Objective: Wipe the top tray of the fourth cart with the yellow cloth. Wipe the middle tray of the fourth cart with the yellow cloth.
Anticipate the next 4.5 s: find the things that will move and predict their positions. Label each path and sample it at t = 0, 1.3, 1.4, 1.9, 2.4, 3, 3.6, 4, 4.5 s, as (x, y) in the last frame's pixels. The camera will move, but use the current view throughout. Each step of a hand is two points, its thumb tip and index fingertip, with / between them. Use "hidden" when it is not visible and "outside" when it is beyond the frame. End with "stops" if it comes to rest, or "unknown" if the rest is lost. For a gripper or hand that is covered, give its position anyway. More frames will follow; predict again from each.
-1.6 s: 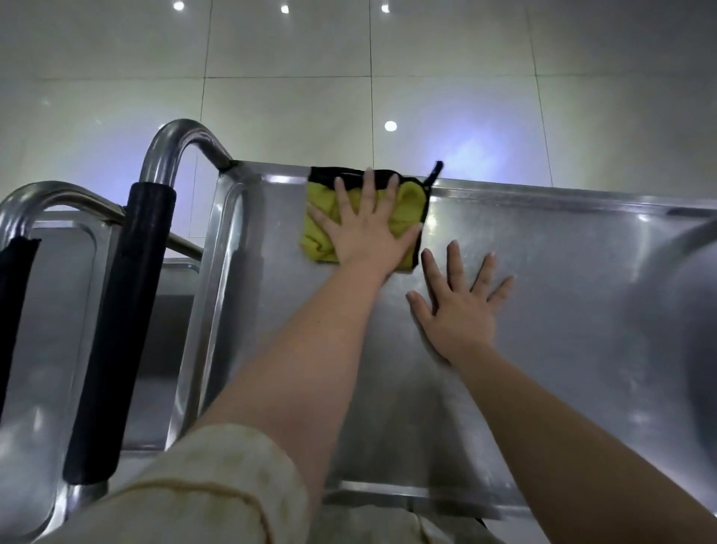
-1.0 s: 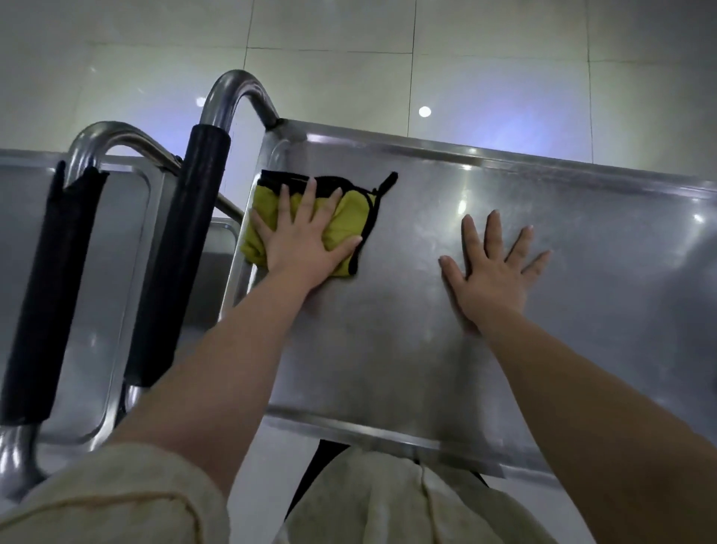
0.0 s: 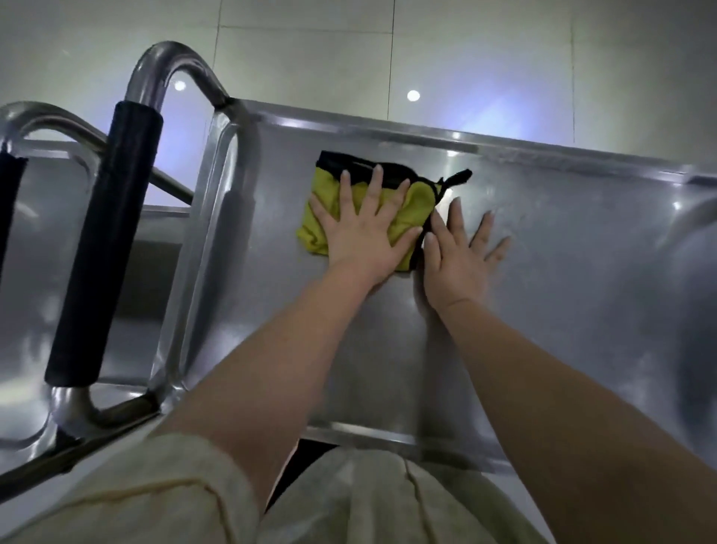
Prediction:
yellow cloth with black trim: (367, 213) (378, 396) (379, 397) (456, 542) outside (513, 508) (535, 388) (549, 395) (527, 374)
left hand: (419, 224)/(402, 179) (319, 424)/(333, 410) (312, 416)/(331, 409) (401, 519)/(419, 486) outside (488, 495)/(481, 476) (526, 367)/(522, 349) (509, 341)/(514, 315) (497, 327)/(510, 312)
right hand: (430, 235)/(434, 209) (385, 470)/(389, 441) (393, 465)/(392, 450) outside/(521, 511) outside (559, 527)/(559, 510) (578, 388)/(581, 371) (525, 385)/(555, 360) (499, 365)/(526, 338)

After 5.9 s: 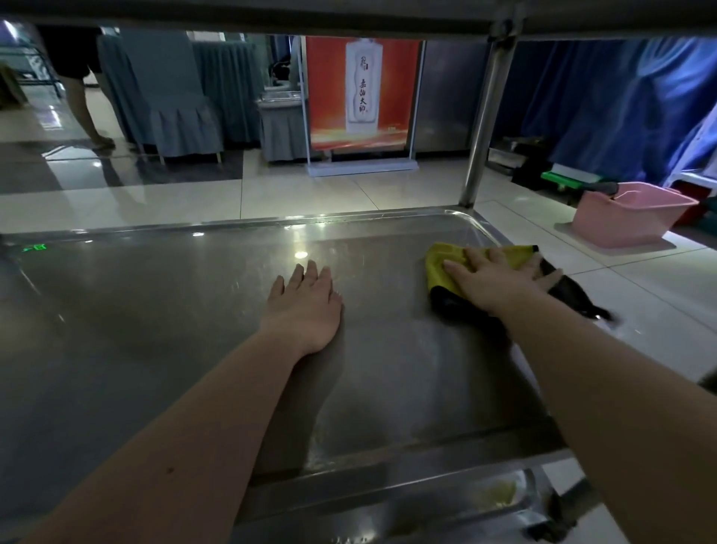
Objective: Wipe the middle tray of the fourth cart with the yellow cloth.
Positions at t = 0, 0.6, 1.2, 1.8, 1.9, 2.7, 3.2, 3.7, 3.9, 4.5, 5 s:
yellow cloth with black trim: (493, 283) (486, 271) (479, 268) (454, 253) (456, 253) (366, 233) (448, 230) (416, 245) (478, 250) (386, 344) (446, 373)
left hand: (332, 287)/(323, 260) (312, 279)/(310, 259) (328, 263)/(317, 241) (320, 263)/(313, 238) (321, 261)/(314, 238) (333, 260)/(313, 236) (335, 262)/(314, 237) (330, 266)/(313, 242) (330, 266)/(314, 242) (301, 262)/(309, 241) (180, 367)/(186, 329)
right hand: (445, 261)/(466, 244) (446, 256)/(464, 236) (442, 247)/(464, 231) (422, 237)/(431, 223) (427, 238)/(431, 217) (331, 241)/(331, 220) (404, 232)/(413, 214) (381, 253)/(383, 230) (433, 255)/(441, 234) (334, 376)/(341, 318) (429, 430)/(416, 363)

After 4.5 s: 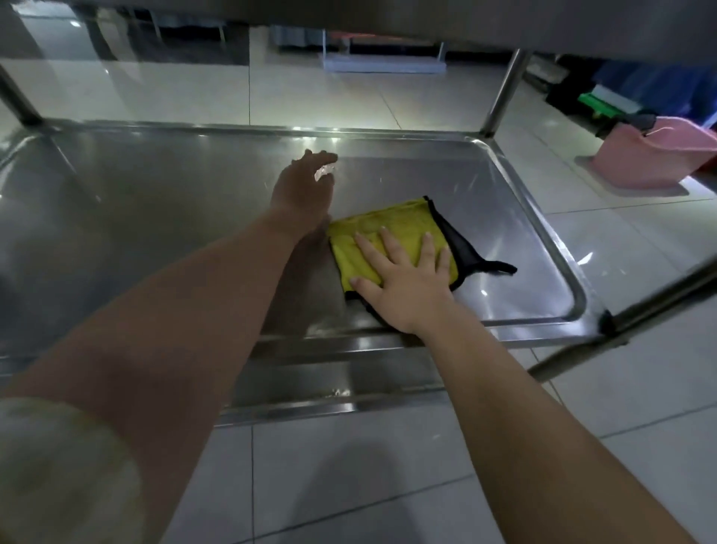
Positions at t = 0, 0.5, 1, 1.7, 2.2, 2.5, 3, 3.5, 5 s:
yellow cloth with black trim: (394, 254) (437, 279) (270, 289) (269, 238) (361, 213) (295, 195) (354, 189) (182, 254) (166, 227)
left hand: (327, 177)/(335, 158) (233, 254)/(233, 226) (194, 264)/(212, 229) (202, 264)/(209, 228) (138, 241)/(136, 211) (144, 242)/(140, 210) (141, 241)/(131, 206) (112, 228)/(121, 200) (232, 226)/(215, 188)
right hand: (352, 273)/(360, 229) (418, 315)/(416, 270) (195, 315)/(219, 261) (211, 250)/(240, 214) (325, 209)/(346, 187) (244, 191)/(278, 175) (319, 184)/(342, 167) (116, 277)/(146, 235) (284, 236)/(285, 209)

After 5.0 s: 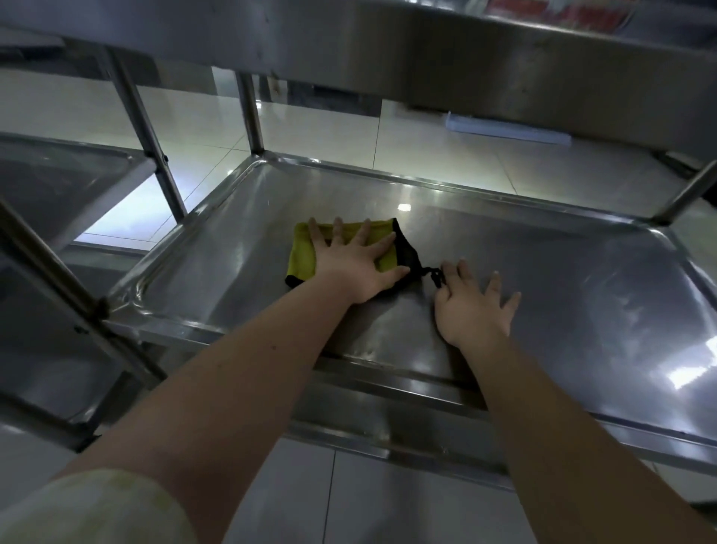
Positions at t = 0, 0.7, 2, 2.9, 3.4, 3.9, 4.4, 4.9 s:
yellow cloth with black trim: (350, 254) (271, 226) (233, 299) (263, 294) (375, 322) (200, 294) (423, 344) (422, 350)
left hand: (409, 266)/(394, 229) (322, 232)/(306, 205) (286, 318)/(281, 272) (319, 305)/(302, 263) (431, 354)/(421, 299) (268, 303)/(248, 264) (484, 367)/(479, 332) (398, 310)/(402, 279)
right hand: (446, 283)/(448, 259) (412, 262)/(419, 239) (409, 264)/(417, 242) (398, 311)/(390, 280) (434, 299)/(421, 276) (439, 290)/(414, 278) (460, 310)/(455, 276) (439, 314)/(429, 294)

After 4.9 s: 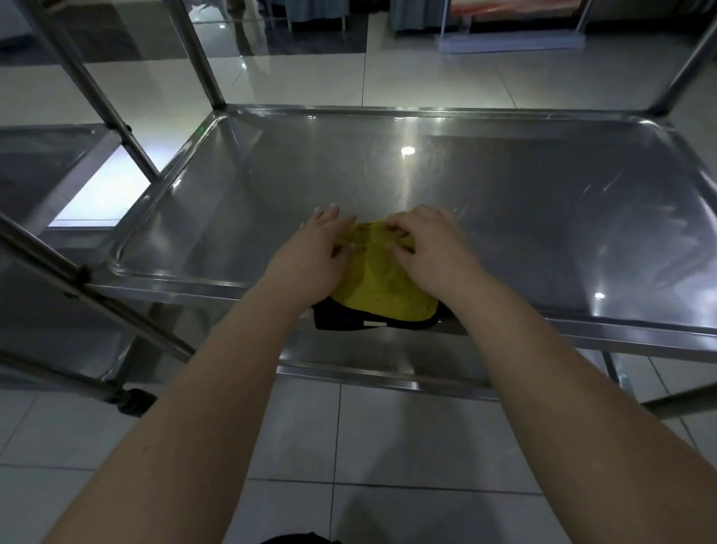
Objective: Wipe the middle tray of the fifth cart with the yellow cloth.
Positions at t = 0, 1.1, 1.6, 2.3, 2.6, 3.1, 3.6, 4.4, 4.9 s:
yellow cloth with black trim: (379, 276) hidden hidden hidden hidden hidden hidden outside outside

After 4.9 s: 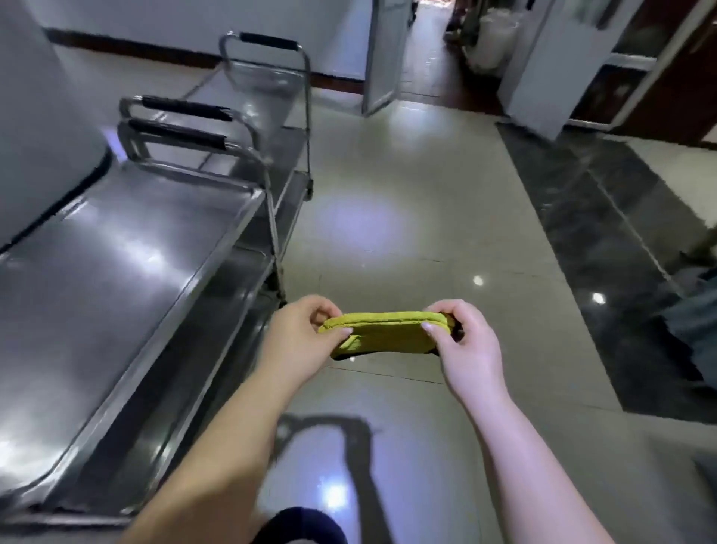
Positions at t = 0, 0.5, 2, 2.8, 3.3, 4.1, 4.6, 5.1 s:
yellow cloth with black trim: (387, 333) (294, 250) (248, 287) (210, 316) (245, 259) (212, 326) (168, 384) (206, 314)
left hand: (349, 330)/(340, 324) (262, 257)/(256, 248) (209, 302)/(201, 300) (178, 329)/(165, 324) (179, 328)/(166, 324) (161, 396)/(144, 390) (151, 412)/(126, 408) (150, 408)/(128, 401)
right hand: (426, 325)/(423, 316) (316, 238)/(312, 225) (233, 280)/(230, 266) (196, 331)/(181, 317) (232, 268)/(226, 257) (202, 343)/(183, 333) (164, 405)/(139, 401) (192, 329)/(180, 317)

